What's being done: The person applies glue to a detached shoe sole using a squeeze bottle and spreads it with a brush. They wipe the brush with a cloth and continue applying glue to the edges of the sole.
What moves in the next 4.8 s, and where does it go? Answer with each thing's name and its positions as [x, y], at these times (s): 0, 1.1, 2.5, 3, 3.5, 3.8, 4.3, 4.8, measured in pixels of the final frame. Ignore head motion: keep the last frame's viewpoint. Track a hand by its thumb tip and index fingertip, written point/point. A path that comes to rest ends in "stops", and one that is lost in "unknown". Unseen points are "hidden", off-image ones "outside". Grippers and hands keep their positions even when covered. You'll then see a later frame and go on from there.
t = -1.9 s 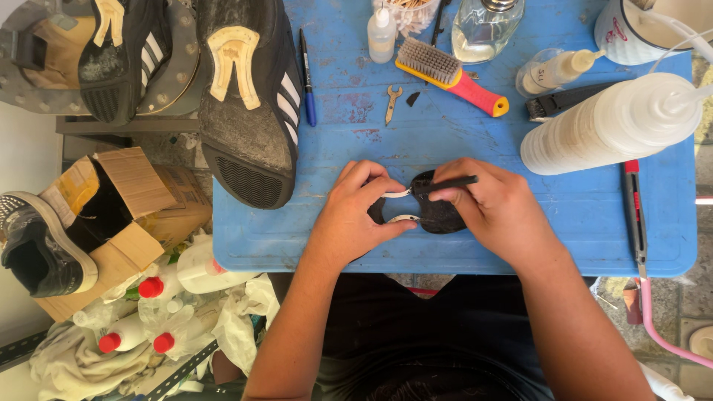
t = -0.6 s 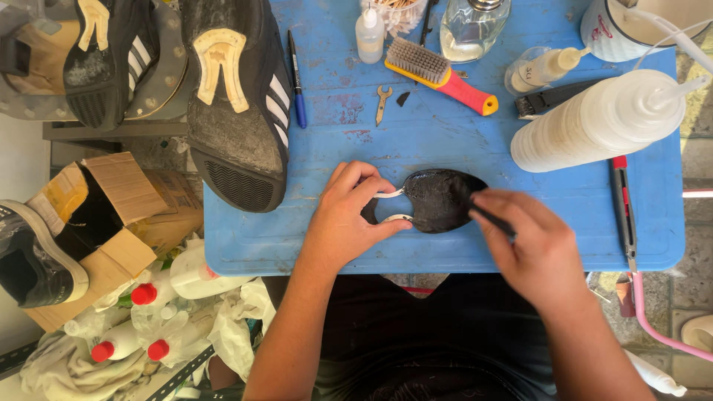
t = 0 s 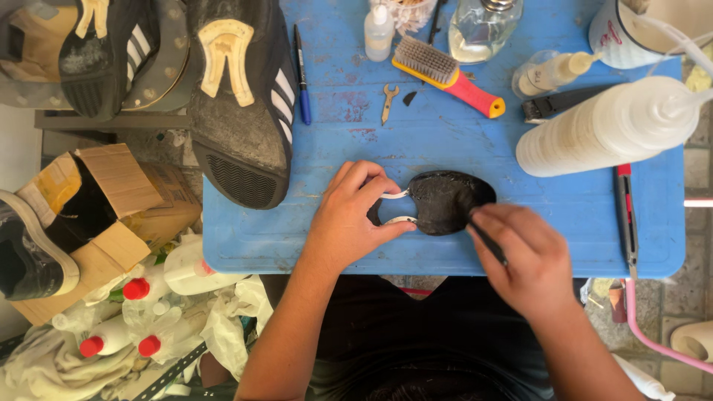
black glue brush: [482, 232] [473, 228] [465, 244] [487, 226] [476, 221] [478, 225] [475, 233] [491, 229]
right hand: [473, 233]/[481, 217] [488, 246]/[475, 216] [452, 241]/[458, 226] [481, 226]/[463, 207] [476, 225]/[476, 205] [468, 224]/[473, 206] [458, 229]/[456, 212] [481, 229]/[475, 208]

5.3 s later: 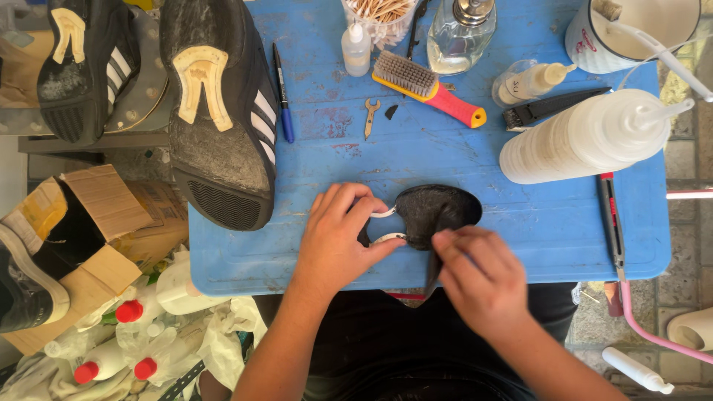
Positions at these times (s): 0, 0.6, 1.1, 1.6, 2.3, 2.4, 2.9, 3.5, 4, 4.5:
detached black shoe sole: [403, 222] [414, 231] [412, 232] [407, 225] [407, 221] stops
black glue brush: [437, 254] [461, 245] [465, 245] [469, 235] [466, 249] [478, 265] [468, 234] [478, 229] [481, 243] [487, 235]
left hand: [400, 243]/[380, 211] [418, 259]/[390, 234] [416, 258]/[387, 229] [407, 249]/[383, 216] [408, 248]/[384, 215] [408, 246]/[384, 214] [409, 247]/[385, 215] [417, 244]/[393, 211] [411, 245]/[389, 212] [405, 242]/[389, 204]
right hand: [449, 259]/[442, 238] [464, 238]/[460, 223] [458, 250]/[451, 227] [461, 239]/[455, 214] [485, 263]/[467, 235] [465, 266]/[467, 248] [465, 234]/[469, 218] [473, 230]/[452, 212] [490, 256]/[468, 238] [480, 240]/[477, 222]

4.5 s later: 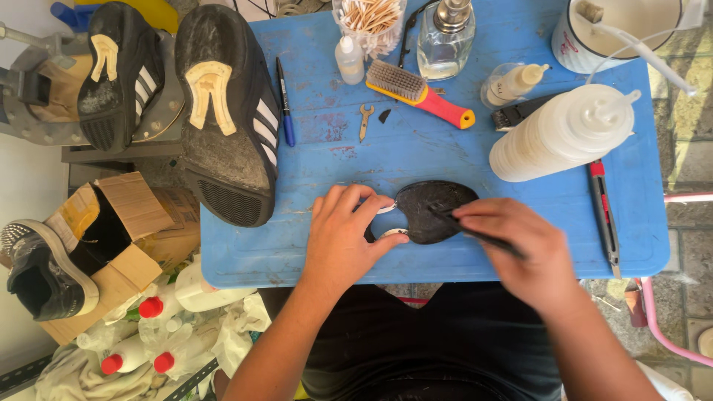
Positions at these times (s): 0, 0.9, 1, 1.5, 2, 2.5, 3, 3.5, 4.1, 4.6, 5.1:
black glue brush: [479, 233] [517, 217] [520, 225] [492, 214] [452, 192] [498, 235] [501, 269] [468, 272] [468, 286] [449, 284] [445, 259]
white cloth: [250, 317] [250, 317] [250, 317] [250, 317] [282, 312] [374, 286] [371, 304] [351, 299] [344, 303] [372, 331] [385, 309]
left hand: [403, 241]/[387, 204] [397, 235]/[384, 201] [383, 235]/[366, 206] [213, 314]/[222, 316] [298, 319]/[280, 320] [380, 266]/[392, 259] [406, 305]/[395, 293] [411, 299]/[410, 271] [417, 308]/[389, 311] [417, 335]/[388, 327] [379, 259]/[391, 265]
right hand: [474, 238]/[469, 220] [501, 219]/[509, 215] [505, 224]/[521, 235] [508, 220]/[511, 204] [465, 198]/[459, 191] [512, 237]/[507, 221] [503, 273]/[507, 259] [466, 280]/[466, 265] [459, 298]/[454, 284] [458, 282]/[448, 274] [466, 259]/[459, 246]

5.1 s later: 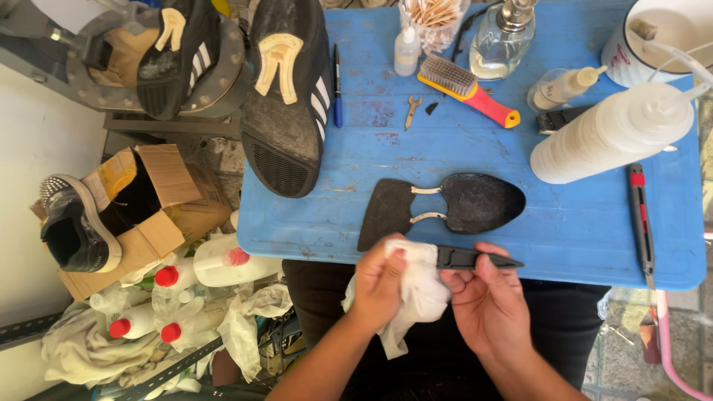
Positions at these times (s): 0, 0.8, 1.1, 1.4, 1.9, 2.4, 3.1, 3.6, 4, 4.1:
detached black shoe sole: [444, 205] [444, 205] [444, 205] [444, 205] [444, 205] [422, 179] [431, 203] stops
black glue brush: [468, 258] [479, 260] [462, 283] [576, 258] [533, 258] [509, 206] [602, 242] [621, 231] [585, 208] [586, 206]
white cloth: [410, 292] [416, 282] [388, 305] [270, 321] [266, 295] stops
large translucent squeeze bottle: [610, 135] [610, 135] [610, 135] [610, 135] [610, 135] [610, 135] [610, 135] [501, 171] [424, 160] [428, 161]
left hand: [404, 248]/[415, 257] [408, 257]/[414, 246] [359, 307]/[358, 296] [199, 316]/[177, 299] [174, 277]/[152, 291] [412, 258]/[396, 173] [551, 189]/[537, 102] [485, 203]/[513, 131] [432, 180]/[467, 138] [437, 176]/[469, 139]
right hand: [489, 260]/[484, 246] [480, 270]/[482, 253] [481, 283]/[479, 267] [595, 250]/[577, 251] [533, 246]/[521, 253] [509, 196]/[501, 198] [624, 240]/[609, 230] [644, 229]/[625, 224] [603, 202]/[592, 197] [600, 201]/[591, 194]

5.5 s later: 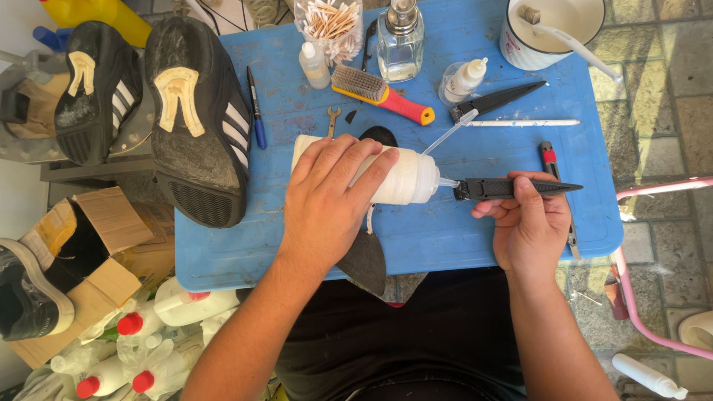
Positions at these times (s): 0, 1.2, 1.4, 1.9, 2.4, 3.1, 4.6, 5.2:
detached black shoe sole: [365, 219] [365, 219] [365, 219] [366, 203] stops
black glue brush: [516, 188] [454, 189] [449, 191] [444, 205] [442, 206] [436, 212] [423, 225] [442, 218]
large translucent squeeze bottle: [368, 173] [280, 139] stops
left hand: [371, 179]/[392, 148] [319, 157]/[256, 130] [334, 189]/[261, 157] [408, 300]/[354, 242] [407, 300]/[355, 249] [405, 303]/[355, 257] stops
right hand: [526, 181]/[516, 176] [450, 195]/[449, 184] [441, 198]/[441, 186] [437, 210]/[435, 201] [433, 211]/[441, 212] [431, 219]/[432, 209] [438, 232]/[415, 223] [435, 229]/[424, 220]

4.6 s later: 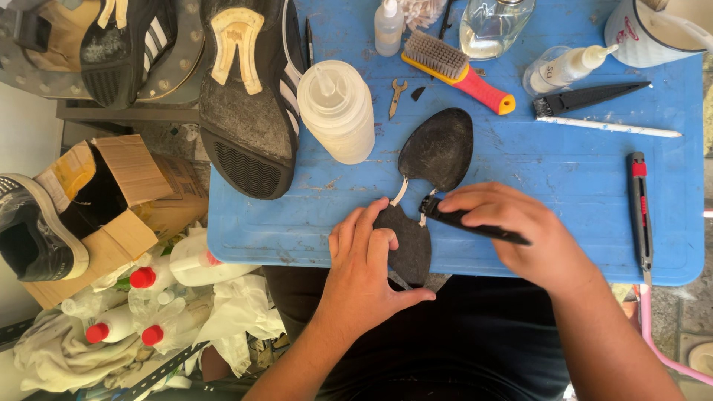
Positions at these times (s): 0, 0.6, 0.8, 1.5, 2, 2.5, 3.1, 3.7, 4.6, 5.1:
detached black shoe sole: [419, 190] [419, 191] [419, 190] [419, 190] [417, 189] [415, 219] stops
black glue brush: [475, 224] [499, 221] [470, 231] [516, 210] [521, 190] [528, 188] [521, 174] [527, 182] stops
large translucent squeeze bottle: [338, 114] [338, 114] [338, 114] [338, 114] [338, 114] [338, 114] [356, 191] stops
left hand: [431, 298]/[393, 247] [432, 299]/[392, 247] [432, 297]/[393, 245] [435, 295]/[391, 246] [406, 258]/[364, 220] [382, 165]/[305, 114] [361, 209]/[361, 166] [358, 208]/[375, 169] [355, 197]/[376, 161] [352, 201]/[376, 165]
right hand: [487, 233]/[470, 222] [485, 230]/[482, 221] [483, 239]/[467, 228] [508, 215]/[516, 203] [530, 191]/[530, 201] [541, 190]/[538, 197] [531, 170]/[535, 184] [538, 176]/[535, 181] [532, 176]/[530, 181] [531, 175]/[528, 179]

